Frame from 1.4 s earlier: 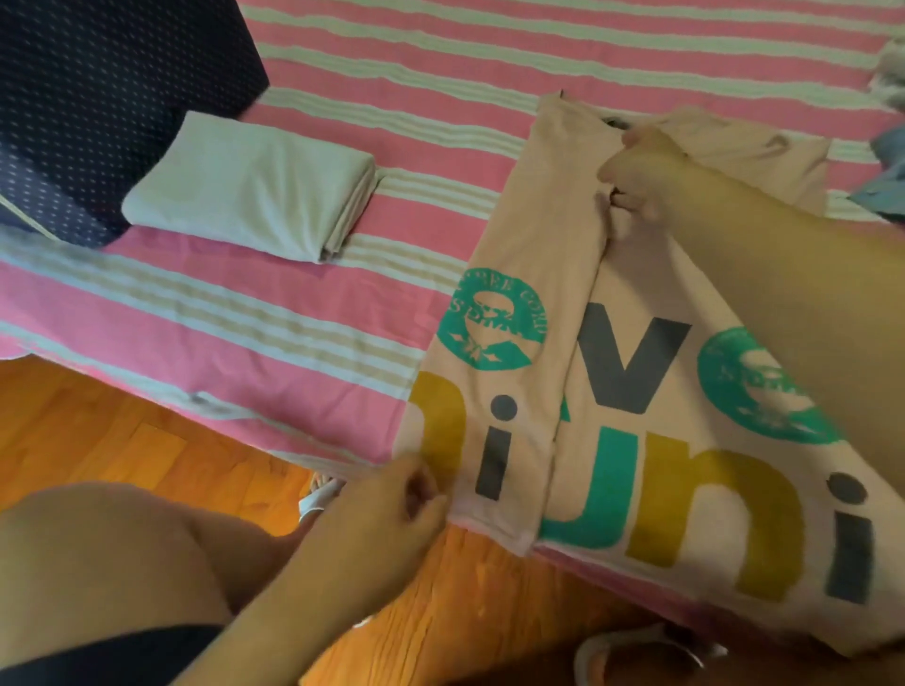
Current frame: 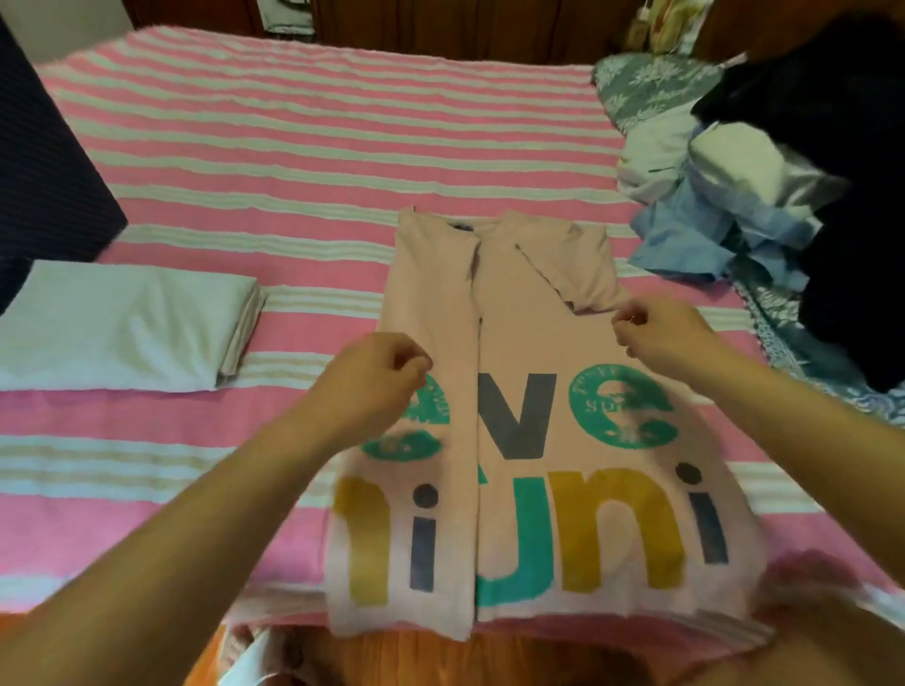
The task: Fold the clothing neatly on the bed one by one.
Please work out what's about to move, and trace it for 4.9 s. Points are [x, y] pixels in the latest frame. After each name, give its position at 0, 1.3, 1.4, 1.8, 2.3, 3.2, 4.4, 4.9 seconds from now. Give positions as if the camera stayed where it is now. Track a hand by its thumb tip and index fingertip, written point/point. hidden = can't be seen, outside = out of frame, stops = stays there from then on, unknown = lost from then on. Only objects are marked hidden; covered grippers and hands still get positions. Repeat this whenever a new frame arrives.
peach printed T-shirt: [523, 417] [516, 393] [530, 367] [538, 313] [480, 335] [472, 315] [466, 373] [465, 359]
left hand: [425, 357]/[431, 371] [601, 256]/[614, 253] [600, 246]/[611, 246] [574, 181]/[572, 188] [488, 248]/[500, 240] [488, 222]/[499, 217] [320, 640]/[313, 644] [483, 573]/[475, 586]
right hand: [619, 328]/[611, 334] [692, 384]/[695, 380] [695, 427]/[704, 424] [696, 453]/[687, 435] [495, 545]/[495, 478] [481, 426]/[495, 437] [599, 658]/[582, 626] [588, 611]/[593, 590]

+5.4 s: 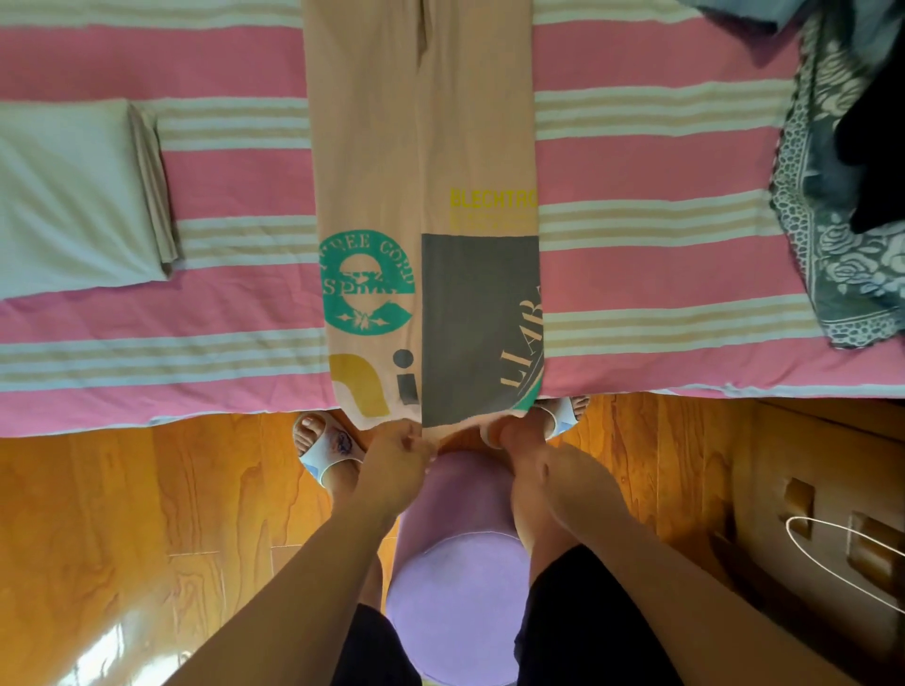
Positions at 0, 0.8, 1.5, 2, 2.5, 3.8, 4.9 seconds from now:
peach printed T-shirt: [423, 191] [425, 190] [426, 189] [428, 190] [426, 191] [419, 215] [428, 203]
left hand: [428, 442]/[431, 449] [369, 449]/[366, 446] [372, 453]/[371, 442] [367, 454]/[368, 444] [376, 464]/[378, 449] [373, 460]/[375, 441] [348, 359]/[379, 352]
right hand: [519, 440]/[537, 454] [526, 434]/[525, 424] [464, 404]/[446, 426] [451, 415]/[448, 417] [441, 415]/[435, 421] [510, 403]/[496, 399] [557, 335]/[536, 349]

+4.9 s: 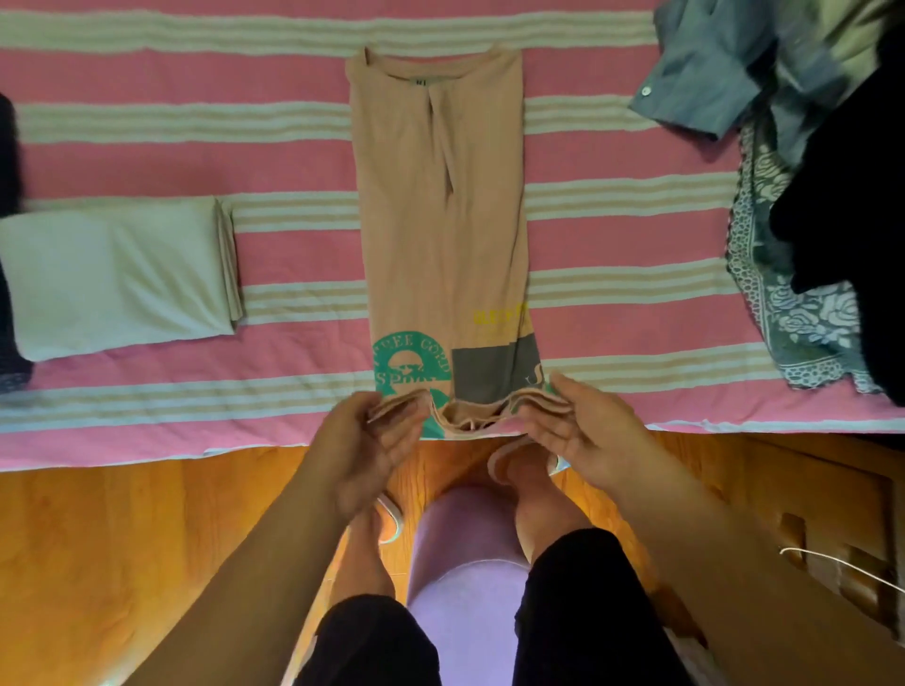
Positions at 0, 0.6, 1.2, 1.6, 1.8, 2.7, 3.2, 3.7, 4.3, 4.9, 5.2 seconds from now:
peach printed T-shirt: [448, 276] [446, 256] [450, 258] [462, 264] [461, 251] [457, 254] [450, 259] [456, 276] [458, 304] stops
left hand: [384, 398]/[407, 392] [383, 402]/[387, 416] [401, 265]/[402, 263] [463, 224]/[449, 231] [447, 230]/[449, 239] [426, 249]/[423, 249] [381, 89]/[361, 91] [367, 243]/[368, 224] [381, 202]/[367, 215] [395, 262]/[358, 203] [401, 293]/[355, 240]
right hand: [552, 378]/[535, 389] [538, 384]/[546, 394] [553, 237]/[549, 223] [443, 112]/[421, 88] [438, 88]/[442, 96] [498, 77]/[503, 90] [494, 96]/[488, 81] [532, 258]/[518, 232] [519, 241]/[518, 234] [512, 237]/[523, 225] [531, 272]/[536, 258]

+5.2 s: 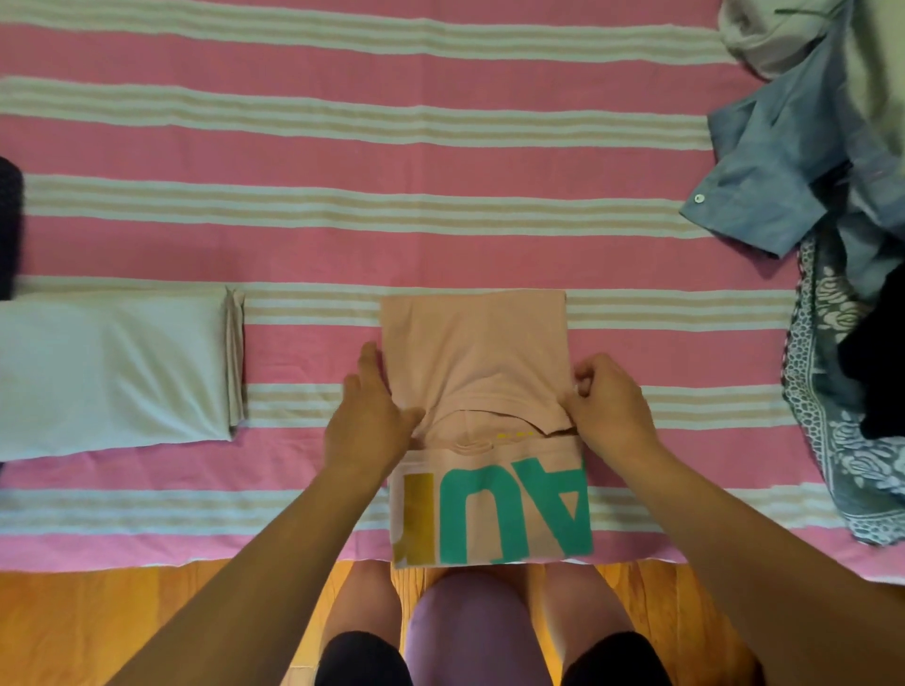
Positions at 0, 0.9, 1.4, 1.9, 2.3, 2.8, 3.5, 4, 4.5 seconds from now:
peach printed T-shirt: [482, 427] [483, 426] [491, 476] [476, 386] [477, 392] [478, 395] [481, 391] [488, 398] [167, 388]
left hand: [421, 408]/[376, 345] [402, 474]/[385, 465] [412, 556]/[391, 530] [388, 390]/[379, 389] [394, 426]/[399, 443] [452, 374]/[449, 343] [489, 384]/[483, 339] [422, 376]/[404, 386] outside
right hand: [567, 392]/[573, 376] [576, 443]/[583, 445] [579, 540]/[589, 523] [556, 368]/[567, 357] [575, 405]/[570, 417] [511, 377]/[512, 332] [511, 383]/[515, 337] [532, 387]/[543, 386] [189, 406]/[192, 383]

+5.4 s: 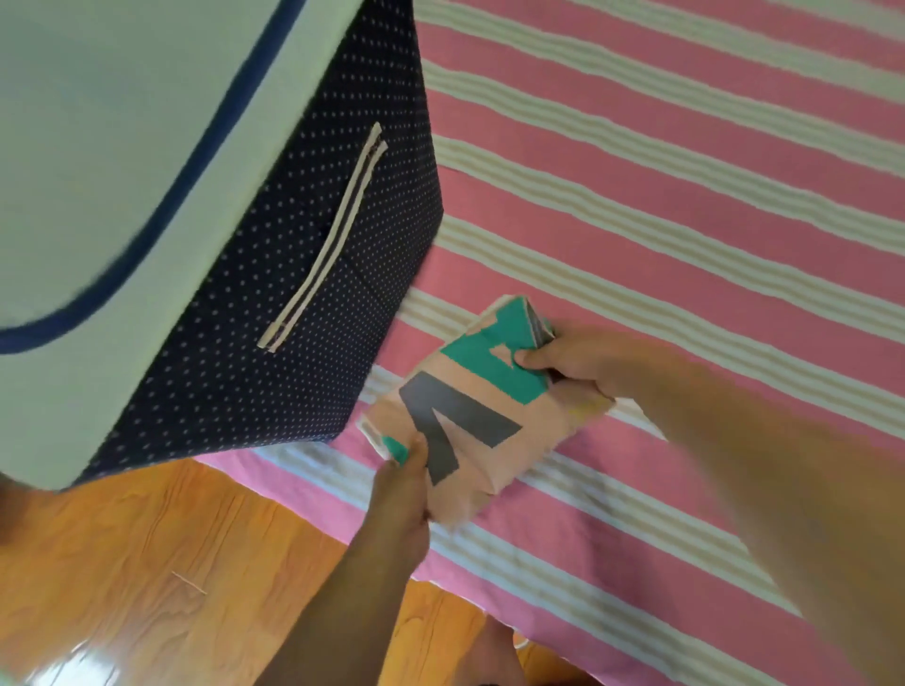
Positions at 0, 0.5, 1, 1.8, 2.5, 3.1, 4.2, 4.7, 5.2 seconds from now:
peach printed T-shirt: [488, 406] [459, 357] [425, 351] [434, 346] [441, 343] stops
folded off-white garment: [371, 431] [469, 475] [412, 479] stops
left hand: [424, 437]/[437, 439] [436, 428]/[427, 387] [473, 434]/[457, 381] unknown
right hand: [511, 357]/[510, 352] [480, 380]/[523, 363] [712, 493]/[696, 463] outside unknown

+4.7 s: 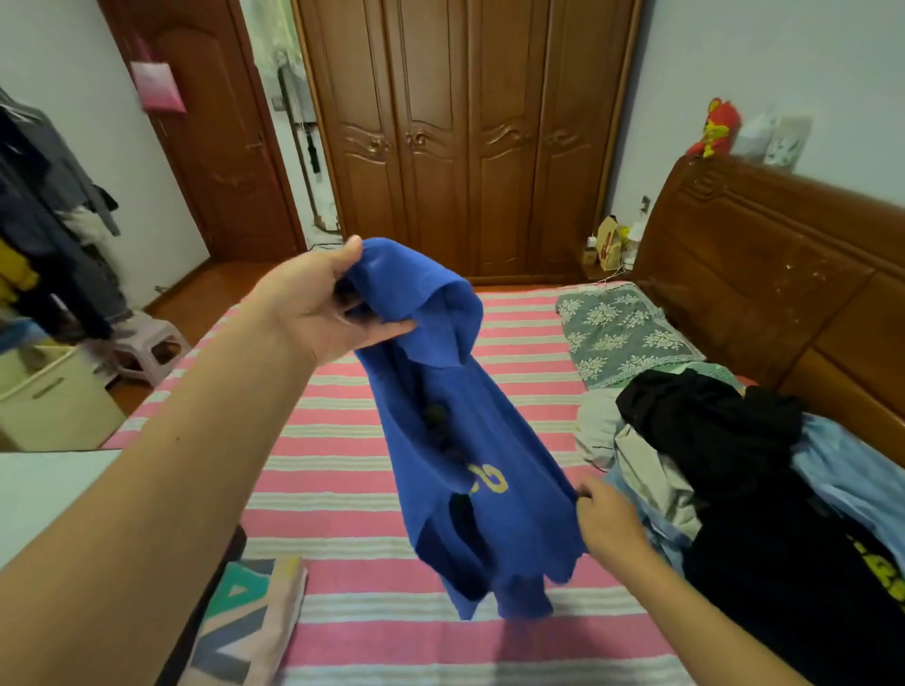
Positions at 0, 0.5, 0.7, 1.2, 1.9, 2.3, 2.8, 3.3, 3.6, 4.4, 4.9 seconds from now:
blue T-shirt with yellow lettering: [474, 438] [516, 614] [532, 587] [528, 566] [533, 650] [539, 610] [497, 462] [453, 327] [454, 380] [479, 639] [483, 632]
left hand: [366, 240]/[383, 252] [532, 563]/[488, 490] [462, 577]/[462, 588] [423, 485]/[459, 476] [508, 509]/[507, 534] [495, 581]/[481, 582] [261, 447]/[256, 447] [185, 245]/[205, 234] [250, 363]/[244, 351] outside outside
right hand: [590, 507]/[585, 511] [517, 463]/[490, 447] [555, 463]/[549, 435] [607, 479]/[591, 455] [546, 538]/[535, 547] [604, 435]/[583, 427] [686, 266]/[669, 251] [667, 171]/[673, 165] [651, 297]/[666, 266] outside outside

